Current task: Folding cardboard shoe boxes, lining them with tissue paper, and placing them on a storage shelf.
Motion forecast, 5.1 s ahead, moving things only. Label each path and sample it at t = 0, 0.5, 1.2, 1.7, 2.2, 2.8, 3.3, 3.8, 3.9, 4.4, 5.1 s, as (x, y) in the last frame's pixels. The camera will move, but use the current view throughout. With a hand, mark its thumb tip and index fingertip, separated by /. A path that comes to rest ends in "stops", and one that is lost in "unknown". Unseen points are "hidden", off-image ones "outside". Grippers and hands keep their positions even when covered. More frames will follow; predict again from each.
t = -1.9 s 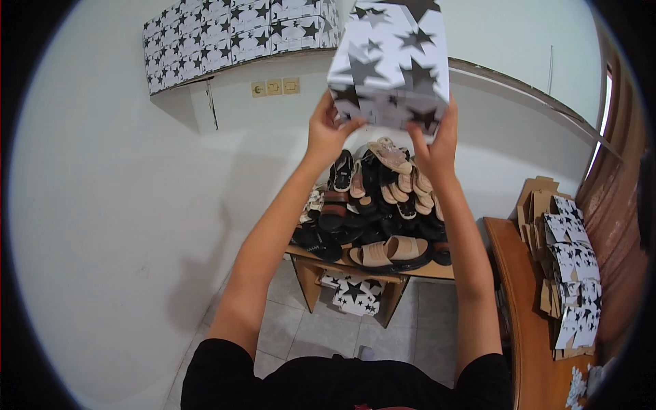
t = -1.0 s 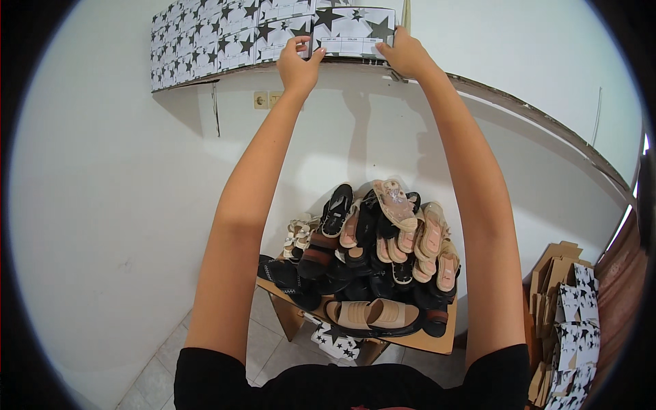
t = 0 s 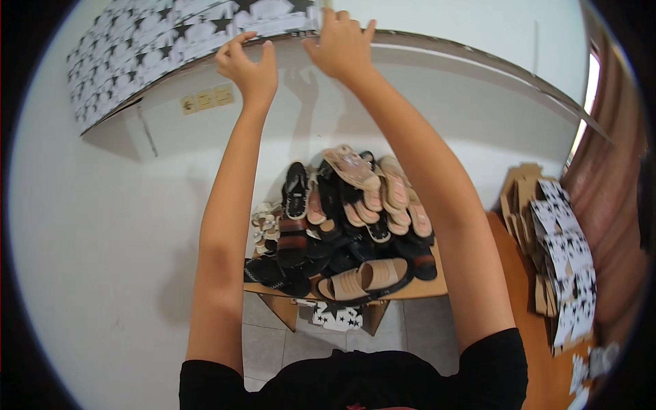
star-patterned shoe box: hidden (578, 309) (578, 309) (578, 309) (580, 312) (599, 300) (607, 306) (588, 364) (583, 370) (570, 387) (549, 392)
left hand: (268, 45)/(253, 35) (451, 187)/(453, 178) (523, 392)/(524, 381) (540, 367)/(544, 353) (546, 332)/(561, 328) (581, 308)/(582, 305) (593, 290)/(584, 302) (578, 331)/(573, 340) (570, 337)/(569, 336) (552, 349)/(550, 347) (542, 350)/(541, 342)
right hand: (307, 42)/(330, 16) (461, 237)/(473, 219) (530, 382)/(532, 379) (553, 369)/(554, 367) (553, 366)/(553, 365) (556, 371)/(555, 369) (577, 374)/(577, 373) unknown

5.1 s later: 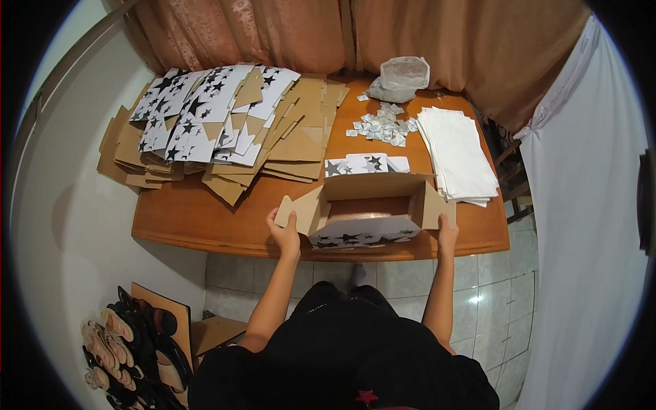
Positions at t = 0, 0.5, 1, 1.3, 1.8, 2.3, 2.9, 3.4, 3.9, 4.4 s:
left hand: (291, 212)/(281, 206) (340, 225)/(317, 199) (344, 234)/(328, 208) (319, 226)/(321, 204) (317, 214)/(318, 190) (358, 250)/(344, 204) (359, 258)/(350, 212) (357, 244)/(341, 207) (319, 214)/(312, 200) (355, 246)/(349, 225)
right hand: (441, 214)/(439, 212) (425, 212)/(432, 204) (425, 214)/(433, 196) (423, 211)/(437, 183) (420, 219)/(415, 195) (424, 217)/(433, 201) (402, 209)/(414, 193) (388, 215)/(412, 190) stops

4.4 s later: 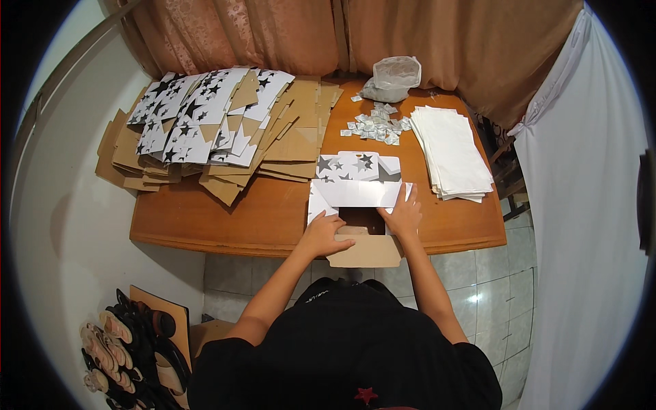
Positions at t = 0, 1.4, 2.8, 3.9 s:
star-patterned shoe box: (360, 208) (361, 204) (339, 170) (364, 179)
left hand: (351, 243)/(344, 222) (338, 212)/(323, 191) (348, 216)/(298, 184) (379, 189)/(376, 162)
right hand: (380, 209)/(407, 185) (388, 211)/(403, 188) (391, 222)/(401, 207) (413, 185)/(406, 182)

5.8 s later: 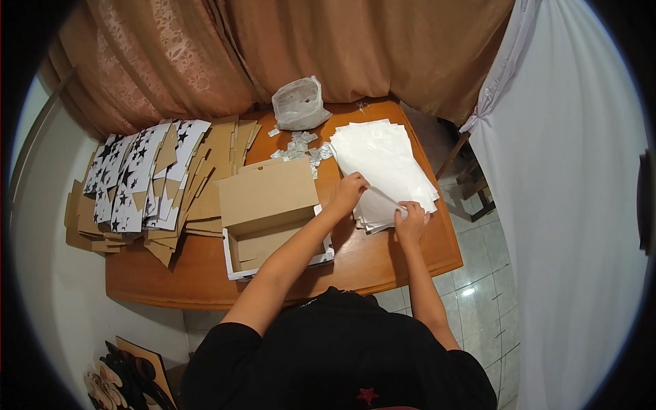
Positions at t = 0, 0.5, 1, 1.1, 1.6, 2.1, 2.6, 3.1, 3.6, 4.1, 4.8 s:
white tissue paper sheet: (381, 168) (303, 172) (263, 216) (264, 219) (262, 224) (270, 214) (270, 214) (271, 216) (272, 226) stops
small silica gel packet: hidden hidden hidden hidden hidden hidden hidden hidden hidden (326, 168) (286, 246)
left hand: (363, 189)/(367, 186) (281, 201)/(285, 193) (243, 255)/(250, 251) (244, 258)/(252, 253) (260, 251)/(262, 246) (300, 253)/(294, 257) (310, 254)/(306, 255) (292, 209)/(289, 194) (297, 215)/(289, 207) (298, 217)/(290, 206) (249, 211)/(238, 204)
right hand: (395, 212)/(399, 205) (348, 217)/(345, 210) (311, 261)/(308, 256) (312, 264)/(309, 260) (296, 257)/(300, 249) (289, 226)/(280, 204) (291, 220)/(282, 201) (303, 201)/(312, 179) (315, 178)/(317, 174) (322, 170)/(325, 170) (300, 210)/(301, 201)

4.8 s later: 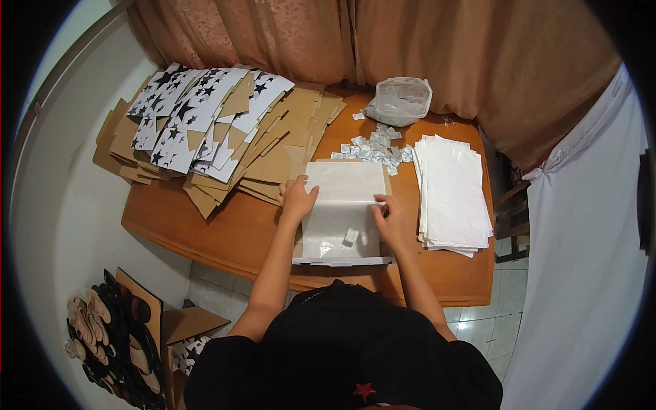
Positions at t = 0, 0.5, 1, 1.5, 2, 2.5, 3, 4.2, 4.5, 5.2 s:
white tissue paper sheet: (343, 210) (347, 205) (343, 208) (340, 223) (342, 229) (345, 229) (342, 232) (338, 234) (338, 234) hidden
left hand: (317, 189)/(307, 177) (326, 185)/(309, 167) (315, 185)/(311, 170) (301, 209)/(308, 204) (341, 239)/(342, 224) (340, 234)/(337, 218) (346, 237)/(360, 211) (323, 232)/(318, 204) (294, 242)/(288, 229) (310, 246)/(300, 233)
right hand: (375, 207)/(377, 198) (384, 188)/(397, 181) (382, 193)/(393, 174) (387, 206)/(386, 204) (396, 210)/(383, 199) (378, 216)/(382, 199) (373, 225)/(389, 194) (387, 179)/(398, 178) (414, 177)/(400, 175) (378, 247)/(387, 233)

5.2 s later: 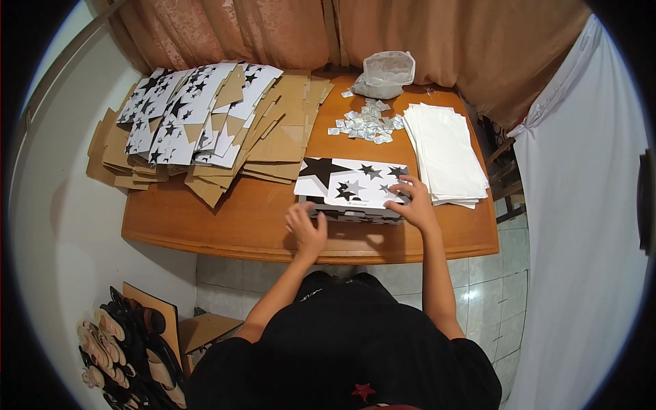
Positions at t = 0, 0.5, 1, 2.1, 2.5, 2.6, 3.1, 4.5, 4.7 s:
star-patterned shoe box: (352, 188) (352, 187) (352, 187) (352, 187) (354, 187) (353, 188) (353, 185) (287, 272) (210, 315)
left hand: (322, 215)/(310, 204) (346, 234)/(346, 215) (339, 238)/(348, 219) (348, 215)/(346, 214) (347, 219)/(347, 216) (345, 220)/(347, 216) (344, 214)/(345, 210) (303, 316)/(274, 296) (254, 361)/(218, 342)
right hand: (388, 203)/(394, 189) (379, 213)/(385, 193) (381, 213)/(382, 199) (359, 217)/(360, 216) (358, 217)/(359, 216) (358, 218)/(359, 218) (356, 211)/(359, 206) (333, 316)/(335, 264) (275, 340)/(261, 304)

